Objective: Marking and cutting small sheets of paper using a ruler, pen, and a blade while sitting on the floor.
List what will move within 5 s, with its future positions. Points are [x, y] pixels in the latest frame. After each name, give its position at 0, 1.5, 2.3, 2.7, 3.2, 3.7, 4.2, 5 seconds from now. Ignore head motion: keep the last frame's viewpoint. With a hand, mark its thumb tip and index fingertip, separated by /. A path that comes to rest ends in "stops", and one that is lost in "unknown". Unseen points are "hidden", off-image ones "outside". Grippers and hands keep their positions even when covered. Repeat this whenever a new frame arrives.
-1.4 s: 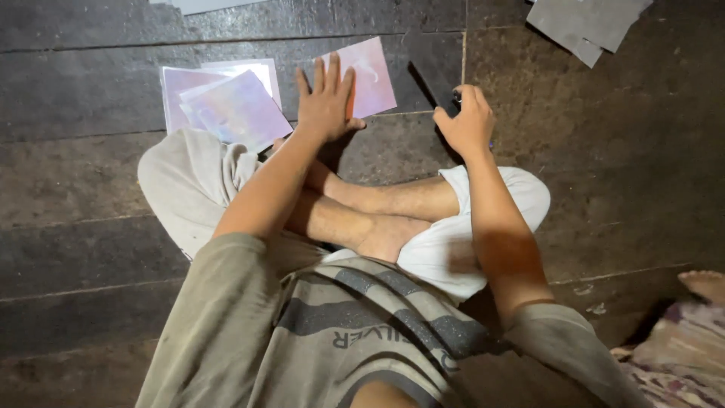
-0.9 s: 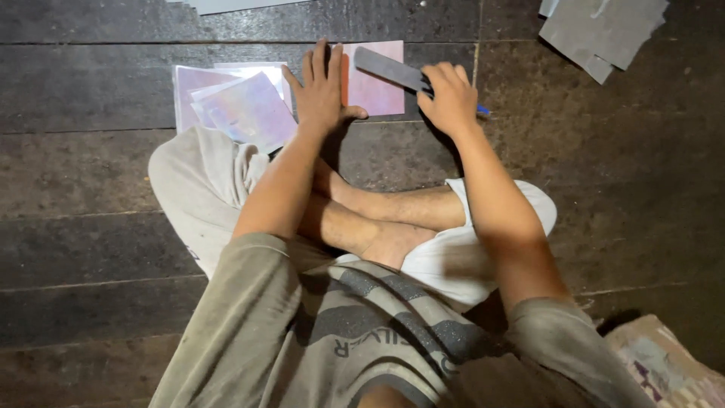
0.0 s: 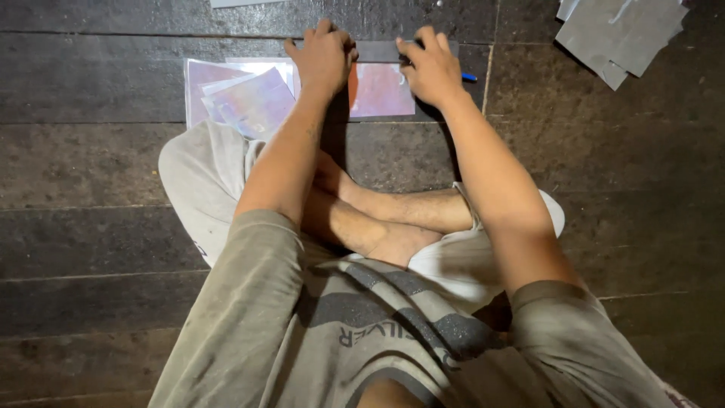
pink iridescent square sheet with white streak: [381, 82] [381, 82] [381, 82] [381, 82] [381, 82] [377, 85] [383, 101] [389, 82]
dark metal ruler: [391, 51] [384, 47] [389, 51] [389, 50] [403, 66] [440, 113] [452, 81] [406, 65]
blue pen: [446, 74] [443, 70] [376, 78] [403, 74] [456, 104] [505, 131] [502, 131] [467, 95]
left hand: [351, 51]/[348, 46] [350, 42]/[341, 31] [354, 49]/[331, 28] [351, 48]/[331, 24] [359, 83]/[346, 54] [367, 98]/[366, 54] [361, 117]/[359, 101] [385, 112]/[349, 51]
right hand: [405, 68]/[397, 44] [404, 60]/[397, 38] [371, 80]/[383, 76] [400, 68]/[410, 75] [474, 92]/[467, 67] [471, 128]/[469, 101] [470, 119]/[479, 95] [436, 88]/[424, 60]

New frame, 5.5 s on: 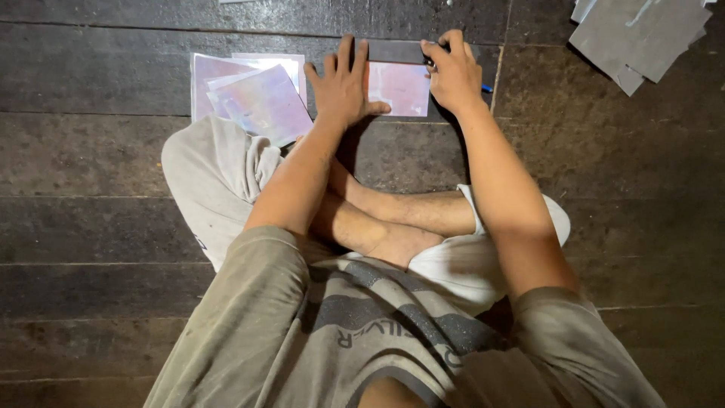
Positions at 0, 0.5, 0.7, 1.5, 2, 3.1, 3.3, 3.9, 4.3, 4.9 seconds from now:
dark metal ruler: [412, 52] [407, 46] [409, 51] [406, 47] [432, 76] [458, 71] [449, 66] [413, 59] [406, 51] [404, 47]
blue pen: [464, 78] [461, 71] [448, 65] [430, 69] hidden [505, 115] [500, 105] [465, 76] [463, 68] [413, 58]
left hand: [388, 108]/[359, 40] [363, 41]/[359, 39] [367, 47]/[354, 42] [363, 46]/[350, 39] [374, 82]/[377, 64] [390, 122]/[382, 73] [393, 116]/[380, 63] [395, 115]/[363, 55] [376, 70]/[363, 53] [367, 49]/[349, 36]
right hand: [435, 68]/[424, 48] [435, 64]/[425, 37] [446, 43]/[451, 52] [427, 64]/[434, 71] [490, 96]/[473, 67] [471, 108]/[484, 70] [467, 98]/[471, 69] [426, 72]/[420, 50] [424, 62]/[417, 40] [415, 54]/[421, 58]

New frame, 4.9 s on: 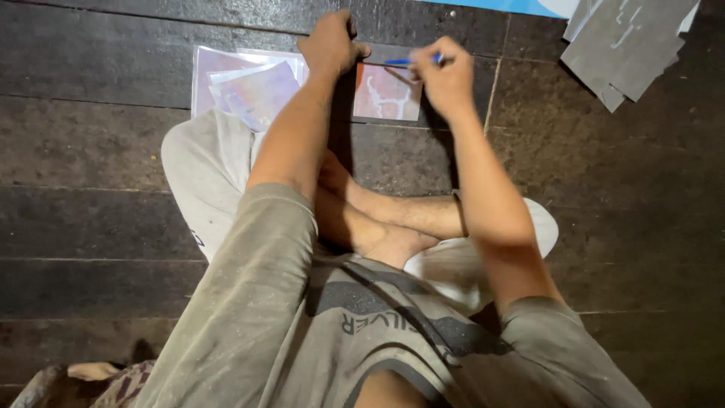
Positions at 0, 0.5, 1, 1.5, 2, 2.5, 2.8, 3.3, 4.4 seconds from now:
pink iridescent square sheet with white streak: [387, 84] [387, 84] [387, 84] [387, 84] [383, 78] [388, 86] [415, 104] [409, 84] [397, 74]
dark metal ruler: [402, 53] [398, 55] [396, 55] [430, 80] [470, 95] [448, 108] [462, 89] [467, 81] [421, 51]
blue pen: [412, 61] [390, 69] [464, 74] [470, 98] [506, 124] [491, 126] [490, 118] [496, 120] [473, 67]
left hand: [367, 52]/[350, 38] [363, 49]/[348, 42] [361, 47]/[348, 38] [400, 99]/[386, 77] [375, 84]/[374, 43] [385, 114]/[359, 68] [408, 140]/[407, 96] [381, 103]/[388, 56] [394, 97]/[372, 47]
right hand: [415, 58]/[420, 62] [385, 66]/[395, 72] [462, 70]/[472, 77] [458, 110]/[464, 64] [469, 115]/[481, 96] [454, 117]/[464, 96] [459, 109]/[466, 86] [464, 108]/[473, 86] [434, 70]/[426, 43]

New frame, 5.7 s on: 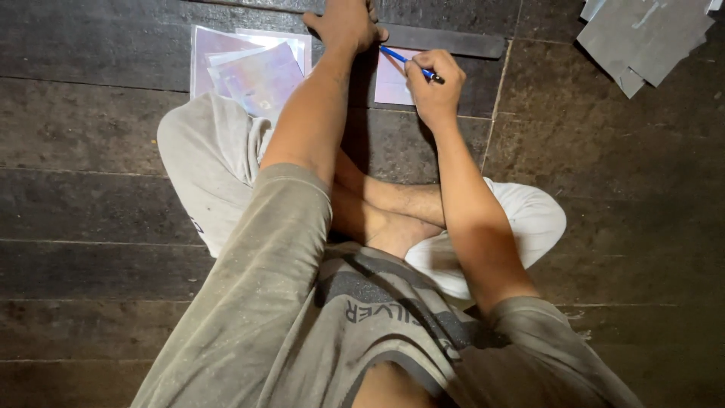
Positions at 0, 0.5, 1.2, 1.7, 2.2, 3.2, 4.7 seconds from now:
pink iridescent square sheet with white streak: [402, 71] [402, 71] [409, 98] [416, 108] [633, 77] stops
dark metal ruler: [436, 41] [436, 44] [432, 169] [432, 169] [432, 169] [496, 140] [416, 51]
blue pen: [411, 65] [503, 79] [448, 108] [452, 128] [571, 104] [499, 133] [454, 62]
lilac iridescent square sheet: [263, 80] [263, 80] [263, 80] [263, 80] [284, 110] [351, 62] [396, 83]
left hand: [382, 35]/[368, 26] [381, 31]/[363, 4] [399, 116]/[385, 84] [397, 95]/[395, 83] [286, 85]/[285, 41] [327, 15]/[317, 13] [380, 59]/[373, 44]
right hand: [412, 66]/[417, 65] [506, 78]/[510, 81] [433, 114]/[450, 88] [425, 111]/[436, 99] [539, 93]/[594, 88] [474, 135]/[491, 121] [405, 60]/[405, 38]

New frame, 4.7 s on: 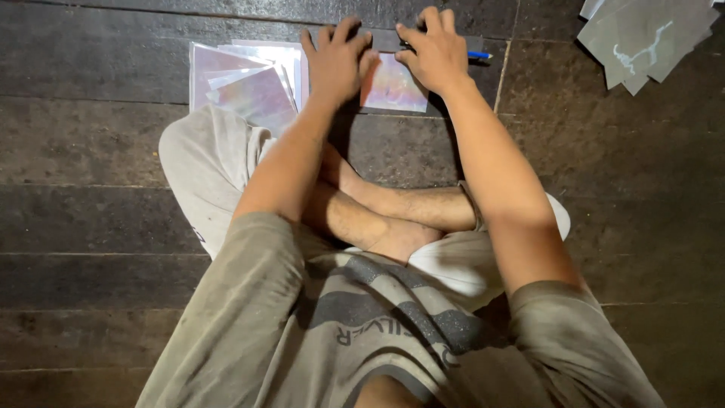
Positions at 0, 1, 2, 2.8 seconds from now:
dark metal ruler: [406, 42] [405, 49] [447, 128] [493, 116]
blue pen: [451, 51] [394, 63] [504, 115] [526, 139]
left hand: [374, 52]/[366, 38] [361, 42]/[352, 33] [415, 134]/[406, 112] [393, 112]/[382, 52]
right hand: [400, 53]/[399, 29] [389, 62]/[399, 67] [460, 113]/[461, 89] [492, 123]/[506, 104]

